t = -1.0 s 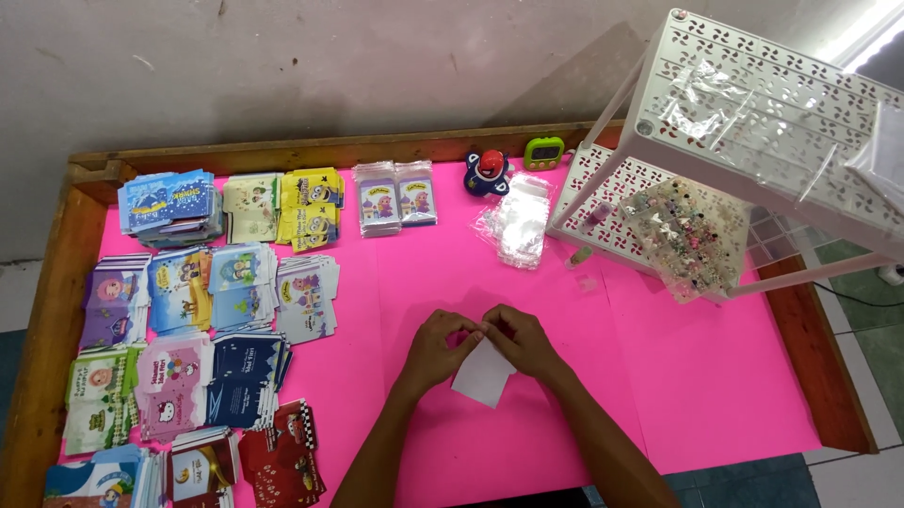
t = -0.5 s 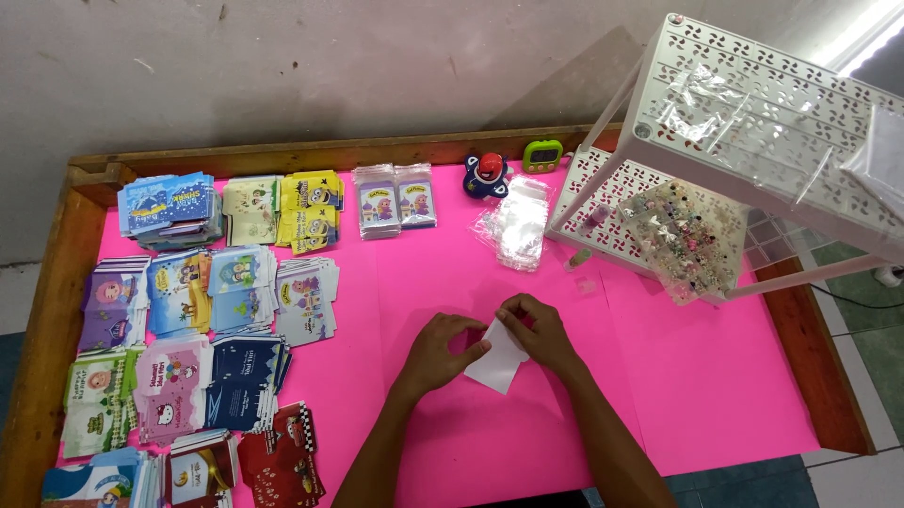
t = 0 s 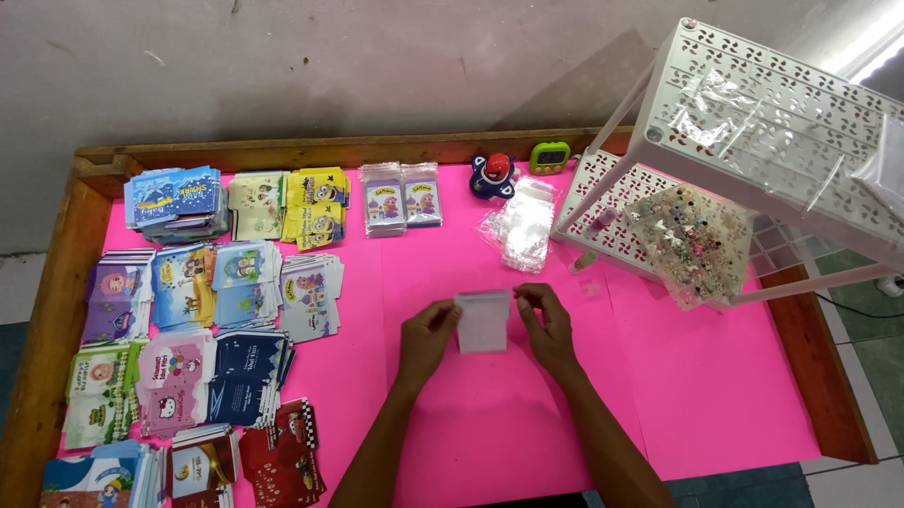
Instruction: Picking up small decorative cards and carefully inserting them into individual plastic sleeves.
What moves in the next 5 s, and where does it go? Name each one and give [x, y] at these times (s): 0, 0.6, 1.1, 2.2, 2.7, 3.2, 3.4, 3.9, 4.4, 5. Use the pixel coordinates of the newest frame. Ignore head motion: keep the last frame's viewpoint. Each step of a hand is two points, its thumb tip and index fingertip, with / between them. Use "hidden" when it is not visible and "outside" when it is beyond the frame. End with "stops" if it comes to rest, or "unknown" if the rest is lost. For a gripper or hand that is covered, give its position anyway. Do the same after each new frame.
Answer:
lavender cartoon-printed folding card: [483, 320] [477, 311] [494, 304] [487, 294] [487, 296] [489, 297] [492, 296] [494, 300] [481, 294] [494, 293]
left hand: [458, 312]/[460, 306] [449, 307]/[447, 297] [473, 326]/[468, 299] [481, 318]/[464, 307] [469, 311]/[470, 315] [472, 311]/[472, 314] [478, 314]/[478, 319] [477, 315]/[481, 322] [464, 312]/[469, 323] [484, 323]/[487, 327]
right hand: [521, 298]/[513, 289] [481, 328]/[478, 316] [486, 318]/[499, 304] [484, 317]/[488, 322] [479, 324]/[488, 329] [479, 324]/[485, 337] [482, 324]/[488, 335] [485, 325]/[487, 329] [539, 289]/[525, 296] [489, 316]/[492, 326]

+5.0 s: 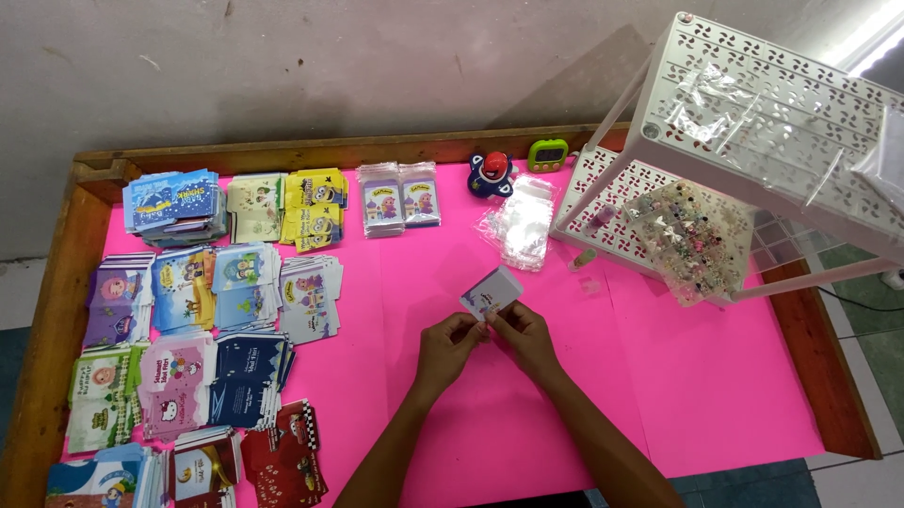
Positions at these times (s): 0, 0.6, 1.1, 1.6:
lavender cartoon-printed folding card: [492, 294] [493, 295] [490, 293] [473, 284]
right hand: [486, 317]/[490, 327] [508, 305]/[509, 314] [521, 302]/[514, 289] [505, 300]/[497, 294]

